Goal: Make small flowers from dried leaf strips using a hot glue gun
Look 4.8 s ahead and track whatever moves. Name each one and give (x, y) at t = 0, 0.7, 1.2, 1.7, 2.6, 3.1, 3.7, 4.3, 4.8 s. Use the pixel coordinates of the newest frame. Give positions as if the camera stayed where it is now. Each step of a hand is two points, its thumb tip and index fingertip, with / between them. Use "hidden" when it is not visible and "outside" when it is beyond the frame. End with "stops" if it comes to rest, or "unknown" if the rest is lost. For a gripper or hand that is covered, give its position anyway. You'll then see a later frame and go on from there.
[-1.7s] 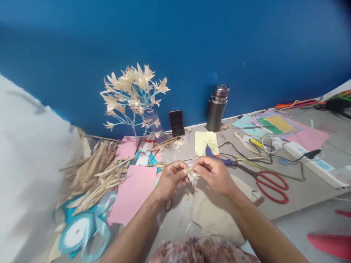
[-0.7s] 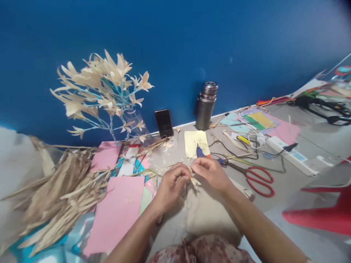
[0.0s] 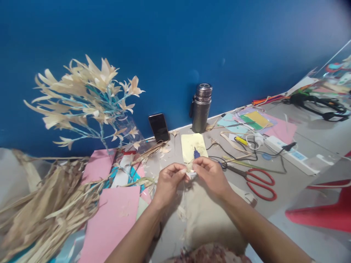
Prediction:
blue hot glue gun: (197, 155) (201, 161) (217, 147) (207, 155) (206, 155) (207, 153) (206, 154) (209, 155) (203, 158)
small dried leaf flower: (190, 174) (184, 162) (185, 160) (185, 158) stops
left hand: (187, 169)/(186, 172) (184, 156)/(181, 158) (184, 155)/(183, 156) stops
right hand: (194, 164)/(193, 167) (209, 167)/(205, 162) (219, 155)/(211, 153) (209, 165)/(206, 161) (207, 164)/(202, 164) (208, 162)/(203, 163) (207, 164)/(203, 164) (209, 164)/(203, 163) (206, 168)/(204, 164)

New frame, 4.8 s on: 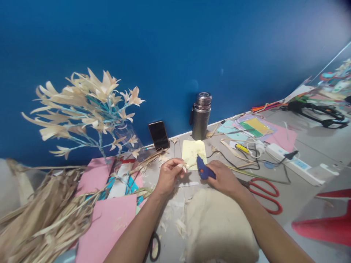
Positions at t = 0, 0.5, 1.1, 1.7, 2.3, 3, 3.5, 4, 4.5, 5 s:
blue hot glue gun: (203, 169) (198, 185) stops
small dried leaf flower: (184, 167) (192, 173) (193, 182) (198, 188) (195, 188) (197, 190) (182, 177) (169, 157) (164, 163) (172, 170)
left hand: (184, 165)/(183, 166) (190, 170)/(189, 171) (190, 178)/(191, 178) (192, 184)/(192, 182) (193, 187)/(192, 178) (195, 182)/(194, 185) (186, 182)/(182, 179) (170, 159)/(166, 157) (172, 171)/(170, 167) (176, 173)/(174, 168)
right hand: (207, 177)/(205, 173) (193, 169)/(196, 167) (201, 168)/(202, 171) (209, 184)/(204, 187) (205, 184)/(202, 188) (204, 186)/(199, 190) (200, 160)/(197, 160) (241, 150)/(243, 166) (219, 177)/(222, 190) (185, 170)/(182, 169)

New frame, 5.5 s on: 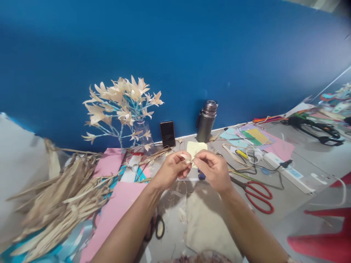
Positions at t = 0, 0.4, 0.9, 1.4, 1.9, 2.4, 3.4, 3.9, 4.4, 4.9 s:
small dried leaf flower: (188, 160) (192, 158) (192, 163) (195, 160) (194, 163) (194, 165) (193, 162) (192, 162) (191, 162) (188, 160)
left hand: (193, 163)/(190, 162) (193, 157)/(188, 160) (190, 159)/(189, 165) (191, 161)/(193, 158) (193, 163)/(192, 165) (192, 169)/(192, 169) (190, 163)/(189, 166) (190, 164)/(189, 165) (190, 165)/(188, 167) (186, 158)/(184, 159)

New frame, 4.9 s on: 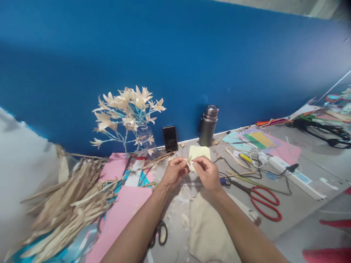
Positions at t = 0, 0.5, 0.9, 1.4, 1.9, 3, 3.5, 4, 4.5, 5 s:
small dried leaf flower: (190, 164) (185, 163) (184, 160) (188, 162) (187, 162) (190, 165) (191, 168) stops
left hand: (188, 162)/(187, 162) (184, 161)/(185, 159) (184, 158)/(183, 158) (188, 162)/(187, 163) (187, 162)/(185, 162) (189, 165)/(187, 164) (190, 165)/(187, 163) (188, 163)/(187, 163) (190, 166)/(189, 165) (192, 166)/(190, 169)

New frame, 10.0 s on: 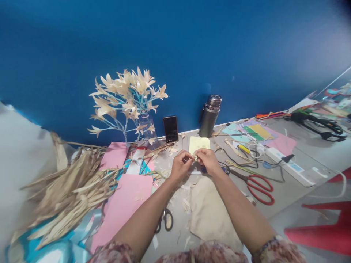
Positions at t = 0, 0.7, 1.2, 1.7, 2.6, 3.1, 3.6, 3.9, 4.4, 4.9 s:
small dried leaf flower: (195, 157) (194, 158) (194, 158) (193, 158) (191, 155) (188, 156) (187, 155) (186, 155) (187, 156) (183, 147)
left hand: (192, 159)/(193, 160) (192, 158)/(191, 159) (192, 158)/(191, 159) (192, 158)/(191, 159) (189, 155)/(189, 153) (189, 156)/(188, 157) (186, 156)/(184, 156) (186, 157)/(186, 154) (186, 158)/(185, 154) (186, 152)/(183, 150)
right hand: (195, 153)/(195, 156) (194, 152)/(195, 156) (194, 152)/(195, 156) (194, 152)/(194, 155) (195, 150)/(194, 153) (197, 148)/(192, 148) (194, 151)/(191, 152) (192, 153)/(191, 150) (192, 153)/(190, 157) (193, 152)/(189, 154)

